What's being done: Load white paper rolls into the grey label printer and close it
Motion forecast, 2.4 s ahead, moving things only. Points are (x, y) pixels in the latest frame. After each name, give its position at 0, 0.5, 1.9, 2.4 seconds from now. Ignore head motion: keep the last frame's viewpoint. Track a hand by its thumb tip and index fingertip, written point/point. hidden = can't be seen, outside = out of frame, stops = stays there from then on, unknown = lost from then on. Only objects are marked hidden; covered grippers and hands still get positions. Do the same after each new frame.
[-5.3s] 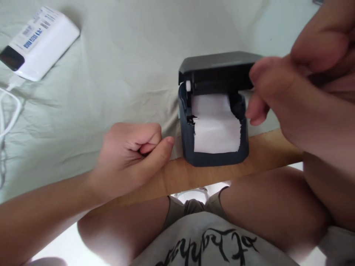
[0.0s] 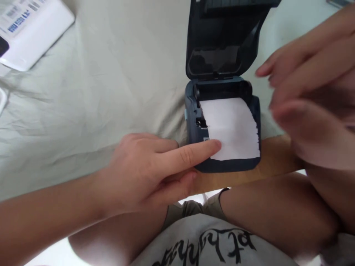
left hand: (188, 166)/(216, 148) (184, 163)/(213, 154) (171, 154)/(199, 110) (174, 155)/(191, 111)
right hand: (273, 104)/(250, 105) (279, 65)/(300, 12) (239, 83)/(226, 74) (248, 75)/(222, 74)

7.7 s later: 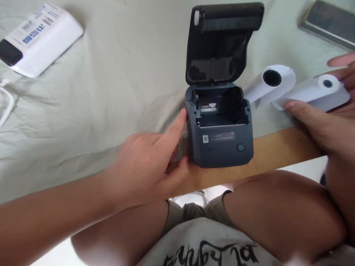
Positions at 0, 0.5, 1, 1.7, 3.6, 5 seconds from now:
white paper roll with narrow core: (314, 92) (291, 94) (254, 98) (219, 102) (222, 139) (222, 139)
left hand: (174, 154)/(186, 111) (175, 154)/(186, 111) (173, 154)/(188, 109) (174, 154)/(186, 111) (173, 153)/(214, 115) (171, 147)/(185, 110)

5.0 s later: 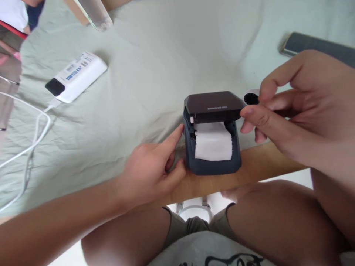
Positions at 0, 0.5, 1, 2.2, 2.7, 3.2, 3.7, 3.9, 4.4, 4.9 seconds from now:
white paper roll with wide black core: (251, 98) (251, 98) (251, 98) (282, 94) (218, 112) (212, 122) (218, 148) stops
white paper roll with narrow core: (212, 137) (211, 129) (341, 42) hidden (287, 88) stops
left hand: (173, 157)/(185, 125) (175, 157)/(187, 123) (181, 158)/(187, 124) (174, 157)/(186, 122) (178, 159)/(186, 125) (178, 159)/(185, 122) (176, 164)/(207, 149) (176, 165)/(208, 154) (174, 163)/(202, 134) (175, 161)/(188, 121)
right hand: (233, 106)/(240, 102) (216, 124)/(216, 123) (305, 49)/(273, 63) (248, 109)/(253, 64) (209, 116)/(209, 115) (210, 120)/(202, 127) (231, 115)/(224, 96) (226, 117)/(230, 68) (213, 123)/(206, 106) (212, 126)/(202, 104)

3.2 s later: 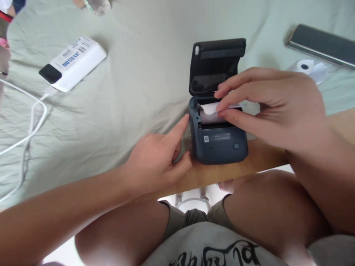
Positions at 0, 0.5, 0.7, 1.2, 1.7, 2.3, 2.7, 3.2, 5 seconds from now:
white paper roll with wide black core: (217, 112) (223, 138) stops
left hand: (182, 150)/(190, 113) (180, 154)/(212, 139) (181, 155)/(213, 144) (178, 153)/(208, 123) (179, 151)/(193, 111) (175, 149)/(187, 115) (179, 146)/(189, 113) (180, 149)/(188, 115) (182, 150)/(191, 118)
right hand: (218, 108)/(209, 116) (239, 104)/(234, 83) (233, 106)/(240, 54) (219, 112)/(211, 96) (219, 116)/(208, 94) (231, 117)/(210, 87) (222, 128)/(220, 78) (224, 98)/(229, 100) unknown

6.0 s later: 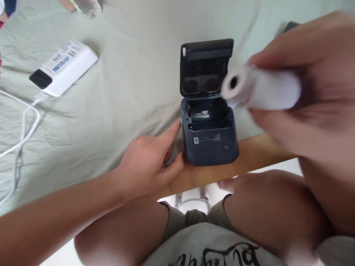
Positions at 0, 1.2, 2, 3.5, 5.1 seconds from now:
white paper roll with narrow core: (262, 88) (209, 125) (217, 141) (217, 141) (289, 74)
left hand: (171, 150)/(184, 121) (172, 154)/(205, 137) (174, 158)/(205, 143) (175, 153)/(180, 115) (177, 152)/(181, 114)
right hand: (252, 95)/(234, 75) (214, 137)/(215, 135) (248, 115)/(219, 108) (226, 119)/(241, 108) (256, 93)/(288, 48)

